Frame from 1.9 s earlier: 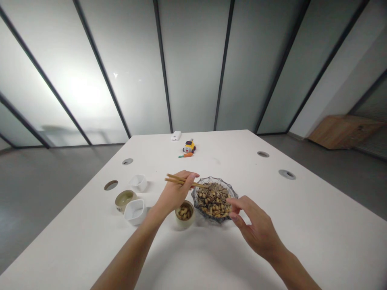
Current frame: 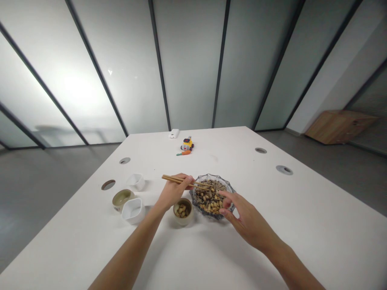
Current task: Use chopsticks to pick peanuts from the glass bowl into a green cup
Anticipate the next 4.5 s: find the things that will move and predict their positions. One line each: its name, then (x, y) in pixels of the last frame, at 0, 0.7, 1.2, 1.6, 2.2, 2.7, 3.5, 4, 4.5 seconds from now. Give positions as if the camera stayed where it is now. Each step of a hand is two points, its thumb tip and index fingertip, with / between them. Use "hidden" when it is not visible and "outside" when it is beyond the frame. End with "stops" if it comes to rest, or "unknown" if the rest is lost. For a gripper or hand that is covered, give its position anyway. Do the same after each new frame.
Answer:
pair of wooden chopsticks: (183, 182) (172, 180) (142, 205) (159, 192) (188, 183) stops
peanut in shell: hidden (201, 184) (181, 207) hidden hidden hidden hidden hidden hidden
left hand: (194, 177)/(194, 183) (183, 174)/(183, 180) (146, 195)/(148, 201) (165, 182)/(168, 187) (197, 178)/(195, 185) stops
right hand: (221, 207)/(217, 194) (226, 203)/(223, 189) (225, 202)/(221, 188) (226, 202)/(221, 189) (227, 201)/(222, 187) (226, 200)/(223, 187) (230, 196)/(229, 184) (237, 187)/(237, 181) (237, 187)/(237, 181)

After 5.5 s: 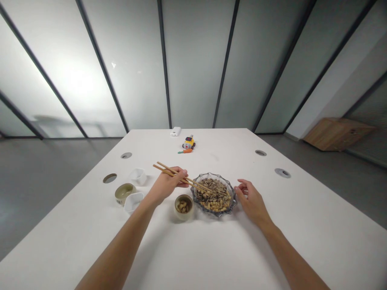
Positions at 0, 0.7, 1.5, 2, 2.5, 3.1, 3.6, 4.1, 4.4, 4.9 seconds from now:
pair of wooden chopsticks: (181, 178) (165, 174) (191, 188) (195, 189) (178, 177) (184, 183) (187, 186) (164, 174) (189, 188) (193, 190)
left hand: (191, 172)/(186, 178) (174, 165)/(172, 174) (202, 181)/(198, 189) (204, 184)/(202, 191) (189, 171)/(186, 179) (194, 178)/(191, 187) (197, 181)/(194, 190) (177, 167)/(175, 177) (199, 184)/(197, 192) (204, 188)/(202, 194)

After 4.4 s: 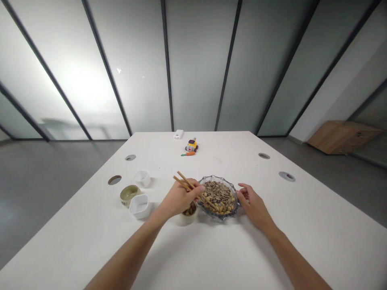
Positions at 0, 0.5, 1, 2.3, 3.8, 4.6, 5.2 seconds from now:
pair of wooden chopsticks: (193, 190) (197, 193) (186, 185) (195, 196) (174, 183) (166, 177) (200, 198)
left hand: (204, 186)/(201, 194) (208, 190)/(206, 197) (197, 180)/(195, 187) (204, 195)/(203, 199) (185, 178)/(180, 182) (176, 169)/(176, 177) (213, 197)/(215, 200)

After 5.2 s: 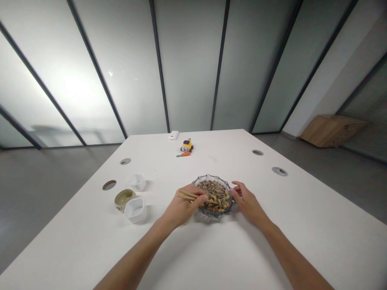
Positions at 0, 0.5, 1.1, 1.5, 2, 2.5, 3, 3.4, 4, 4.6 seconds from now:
pair of wooden chopsticks: (195, 198) (199, 205) (185, 196) (156, 188) (179, 190) (197, 204) (192, 198) (166, 183) (156, 186) (180, 188)
peanut in shell: hidden hidden (211, 201) (184, 206) hidden hidden hidden hidden hidden hidden
peanut in shell: hidden hidden hidden hidden hidden hidden (212, 199) (198, 196) (184, 206) hidden
left hand: (207, 196)/(209, 200) (212, 203)/(212, 209) (196, 192)/(196, 198) (167, 183)/(164, 189) (187, 183)/(187, 191) (206, 200)/(206, 208) (200, 193)/(200, 202) (178, 179)/(175, 183) (166, 178)/(164, 186) (191, 182)/(190, 189)

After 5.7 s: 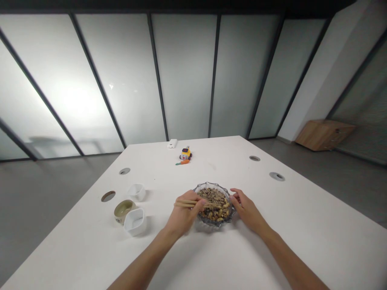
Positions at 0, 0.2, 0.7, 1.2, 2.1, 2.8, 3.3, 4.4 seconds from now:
pair of wooden chopsticks: (195, 204) (186, 198) (158, 199) (178, 197) (195, 198) (192, 198) (185, 192) (192, 197)
peanut in shell: hidden (213, 202) (187, 217) hidden hidden hidden hidden hidden
left hand: (203, 199)/(204, 209) (194, 193)/(193, 201) (168, 194)/(164, 203) (191, 193)/(189, 202) (207, 198)/(203, 206) (205, 199)/(201, 206) (197, 191)/(194, 198) (204, 194)/(203, 202)

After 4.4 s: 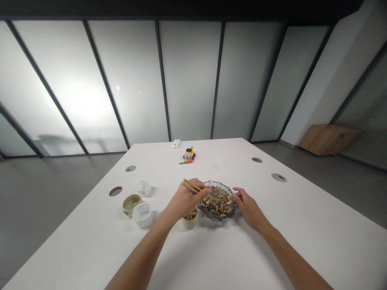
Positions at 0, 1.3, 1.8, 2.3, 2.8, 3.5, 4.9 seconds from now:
pair of wooden chopsticks: (198, 191) (173, 182) (185, 185) (194, 191) (196, 192) (172, 186) (202, 199)
left hand: (209, 189)/(208, 196) (187, 180)/(182, 191) (196, 183)/(193, 193) (203, 188)/(201, 199) (205, 190)/(201, 201) (184, 181)/(179, 191) (212, 197)/(211, 205)

